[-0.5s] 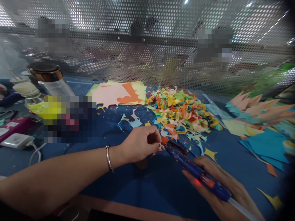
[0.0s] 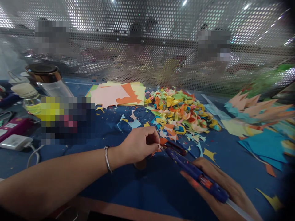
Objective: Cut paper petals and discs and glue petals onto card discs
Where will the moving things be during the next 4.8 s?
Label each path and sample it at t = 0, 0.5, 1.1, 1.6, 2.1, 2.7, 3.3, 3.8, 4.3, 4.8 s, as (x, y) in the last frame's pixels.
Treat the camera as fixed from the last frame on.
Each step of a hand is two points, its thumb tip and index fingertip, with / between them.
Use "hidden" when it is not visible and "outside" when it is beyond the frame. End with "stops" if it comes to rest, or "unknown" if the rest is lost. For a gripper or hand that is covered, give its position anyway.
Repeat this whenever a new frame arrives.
blue hot glue gun: (196, 173) (197, 173) (204, 175) (225, 167) (240, 160) (243, 168) stops
small orange paper petal: (160, 146) (160, 146) (162, 140) (160, 141) (160, 140) (160, 143) (161, 139) stops
left hand: (157, 148)/(157, 145) (158, 148)/(157, 146) (161, 147)/(161, 136) (163, 147)/(158, 141) (163, 146)/(157, 140) (163, 148)/(159, 140) (162, 144)/(158, 142) (162, 144)/(160, 137) (161, 141)/(160, 132) (160, 142)/(160, 133)
right hand: (187, 174)/(186, 173) (189, 175)/(188, 174) (194, 177)/(194, 174) unknown

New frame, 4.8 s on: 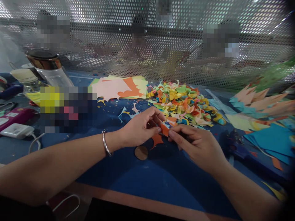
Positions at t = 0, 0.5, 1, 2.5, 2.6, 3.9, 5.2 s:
small orange paper petal: (165, 130) (164, 131) (165, 131) (166, 132) (166, 133) (164, 133) (165, 137)
left hand: (162, 132)/(162, 123) (163, 129)/(165, 120) (167, 128)/(165, 119) (166, 131)/(166, 124) (165, 132)/(165, 125) (162, 133)/(159, 116) (164, 138)/(162, 129)
right hand: (168, 133)/(169, 141) (168, 134)/(167, 140) (171, 134)/(169, 140) (174, 136)/(173, 142) (174, 137)/(172, 142) unknown

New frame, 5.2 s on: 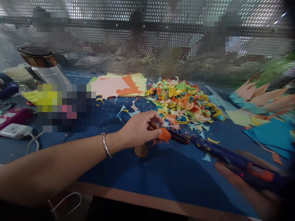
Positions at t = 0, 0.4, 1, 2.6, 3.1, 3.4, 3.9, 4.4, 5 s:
blue hot glue gun: hidden (208, 166) (206, 167) hidden hidden hidden (251, 156) stops
small orange paper petal: (165, 134) (164, 140) (164, 140) (165, 139) (166, 132) (166, 130) (165, 126) stops
left hand: (163, 135)/(161, 126) (161, 139)/(161, 136) (160, 139)/(161, 137) (162, 136)/(164, 136) (163, 132)/(160, 129) (166, 130)/(156, 127) (169, 124)/(158, 126) (164, 128)/(158, 128) (164, 127)/(159, 128)

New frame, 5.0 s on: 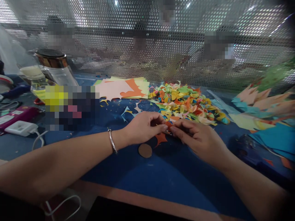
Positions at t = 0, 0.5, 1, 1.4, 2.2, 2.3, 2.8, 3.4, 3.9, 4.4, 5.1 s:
small orange paper petal: (168, 126) (166, 140) stops
dark red thread snips: hidden (172, 132) (174, 131) (183, 124) (173, 123) (172, 125) (175, 127) (184, 117) (173, 113) (174, 118) (173, 117)
star-shaped orange paper scrap: (161, 138) (161, 138) (161, 135) (169, 118) (171, 112) stops
yellow paper piece: hidden (156, 123) (156, 123) (156, 123) (156, 123) (153, 121) (153, 111) (147, 112) (155, 112) (161, 111) (161, 110)
left hand: (169, 127)/(164, 128) (153, 119)/(155, 119) (152, 135)/(150, 136) (160, 120)/(159, 121) (153, 120)/(150, 119) (152, 119)/(150, 118) (159, 112)/(157, 106) (153, 111)/(151, 111) (160, 114)/(153, 111) (162, 117)/(154, 111) (163, 116)/(152, 109)
right hand: (170, 128)/(171, 135) (173, 133)/(175, 140) (176, 136)/(179, 139) (184, 123)/(187, 128) (176, 123)/(177, 129) (175, 124)/(177, 131) (178, 123)/(179, 134) (180, 116)/(192, 128) (177, 115)/(175, 120) (176, 121)/(178, 130) (176, 120)/(182, 131)

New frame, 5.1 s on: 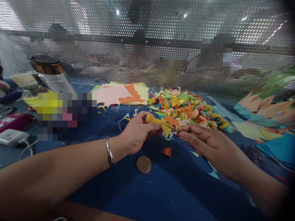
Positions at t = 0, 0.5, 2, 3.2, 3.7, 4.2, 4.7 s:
yellow paper piece: (160, 125) (161, 125) (164, 129) (165, 131) (168, 131) (171, 134) (173, 135)
left hand: (163, 126)/(151, 117) (163, 127)/(152, 119) (166, 129)/(154, 120) (170, 134)/(157, 122) (167, 126)/(156, 124) (169, 128)/(161, 128) (171, 129)/(165, 130)
right hand: (177, 132)/(184, 142) (177, 134)/(179, 142) (177, 134)/(176, 142) (177, 136)/(176, 143) (180, 134)/(180, 143) stops

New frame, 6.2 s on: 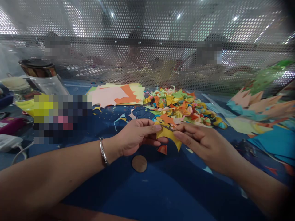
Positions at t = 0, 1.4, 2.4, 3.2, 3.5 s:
dark red thread snips: (169, 128) (169, 129) (178, 123) (183, 115) (174, 122)
yellow paper piece: (168, 134) (170, 137) (140, 141) (139, 144) (139, 144)
left hand: (163, 127)/(158, 131) (165, 129)/(158, 133) (150, 129)/(147, 130) (162, 135)/(162, 137) (158, 131)/(161, 133)
right hand: (174, 133)/(175, 142) (174, 135)/(174, 141) (181, 125)/(181, 132) (186, 120)/(188, 127) (177, 126)/(181, 132)

